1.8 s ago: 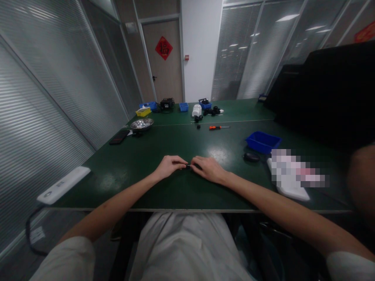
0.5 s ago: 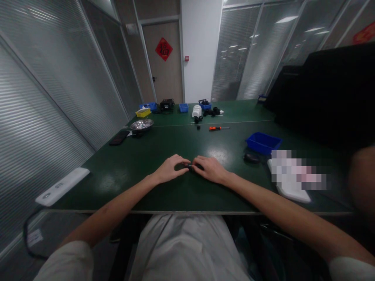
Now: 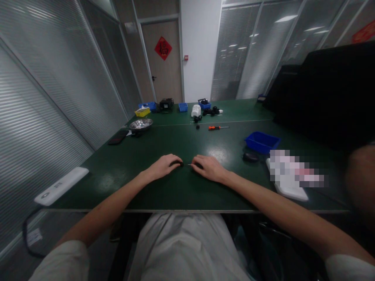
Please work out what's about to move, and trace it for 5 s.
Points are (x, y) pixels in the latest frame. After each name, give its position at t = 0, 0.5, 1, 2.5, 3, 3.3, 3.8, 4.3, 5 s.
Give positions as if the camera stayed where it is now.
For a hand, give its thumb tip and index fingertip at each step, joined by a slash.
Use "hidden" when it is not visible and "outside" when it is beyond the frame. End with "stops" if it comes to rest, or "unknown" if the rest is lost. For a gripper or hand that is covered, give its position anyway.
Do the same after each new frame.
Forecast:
small black plastic part: (182, 164) (117, 149) (109, 152) (109, 152) (116, 151) (120, 150) (127, 149) (187, 166) (186, 167)
left hand: (179, 166)/(183, 163) (118, 152)/(119, 149) (108, 153)/(108, 150) (108, 153)/(108, 152) unknown

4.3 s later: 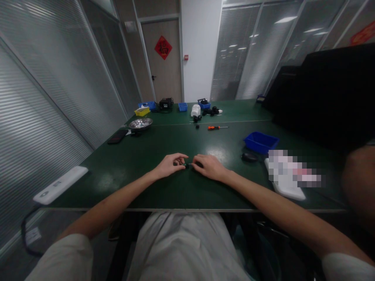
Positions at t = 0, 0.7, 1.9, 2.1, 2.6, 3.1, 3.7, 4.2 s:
small black plastic part: (186, 165) (186, 166) (185, 166) (184, 166) (186, 165) (181, 163) (110, 151) (108, 152)
left hand: (186, 168)/(189, 160) (184, 167)/(187, 166) (183, 163)/(186, 164) (182, 161)/(183, 162) (185, 169)/(188, 165) (180, 165)/(183, 163) (109, 153)/(108, 150) (106, 153)/(107, 151)

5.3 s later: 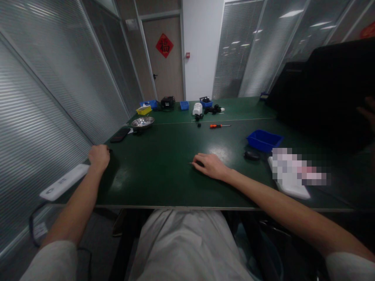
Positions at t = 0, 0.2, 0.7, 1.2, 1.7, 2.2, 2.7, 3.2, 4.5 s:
small black plastic part: (110, 149) (110, 149) (168, 154) (187, 163) (189, 164) (189, 164) (189, 164) (187, 163) (160, 150)

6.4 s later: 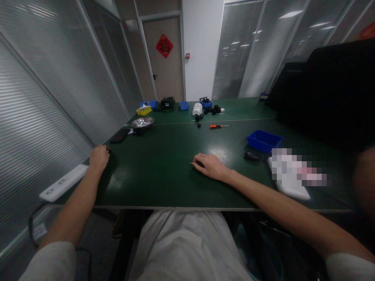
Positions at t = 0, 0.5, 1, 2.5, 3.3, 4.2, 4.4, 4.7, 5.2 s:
small black plastic part: (109, 150) (110, 150) (110, 150) (190, 163) stops
left hand: (109, 151)/(109, 150) (110, 153)/(112, 152) (110, 151)/(109, 151) (189, 166)/(191, 163) (188, 166)/(191, 164) (189, 165)/(193, 164) (188, 164)/(192, 164) (186, 160)/(188, 162) (188, 166)/(191, 164)

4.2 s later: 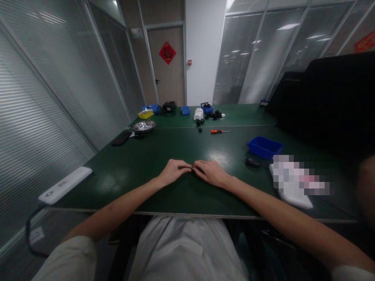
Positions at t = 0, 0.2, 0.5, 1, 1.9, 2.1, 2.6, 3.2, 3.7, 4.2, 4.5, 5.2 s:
small black plastic part: (192, 169) (192, 169) (189, 167) (190, 168) (114, 153) (110, 153) (110, 154) (112, 155) (184, 165) (190, 168) stops
left hand: (191, 170)/(194, 169) (189, 168)/(193, 169) (188, 165)/(189, 166) (190, 170)/(192, 169) (113, 156)/(113, 153) (111, 155)/(110, 151) (109, 155)/(108, 154) (110, 154)/(108, 156) (181, 166)/(183, 166) (188, 169)/(190, 164) stops

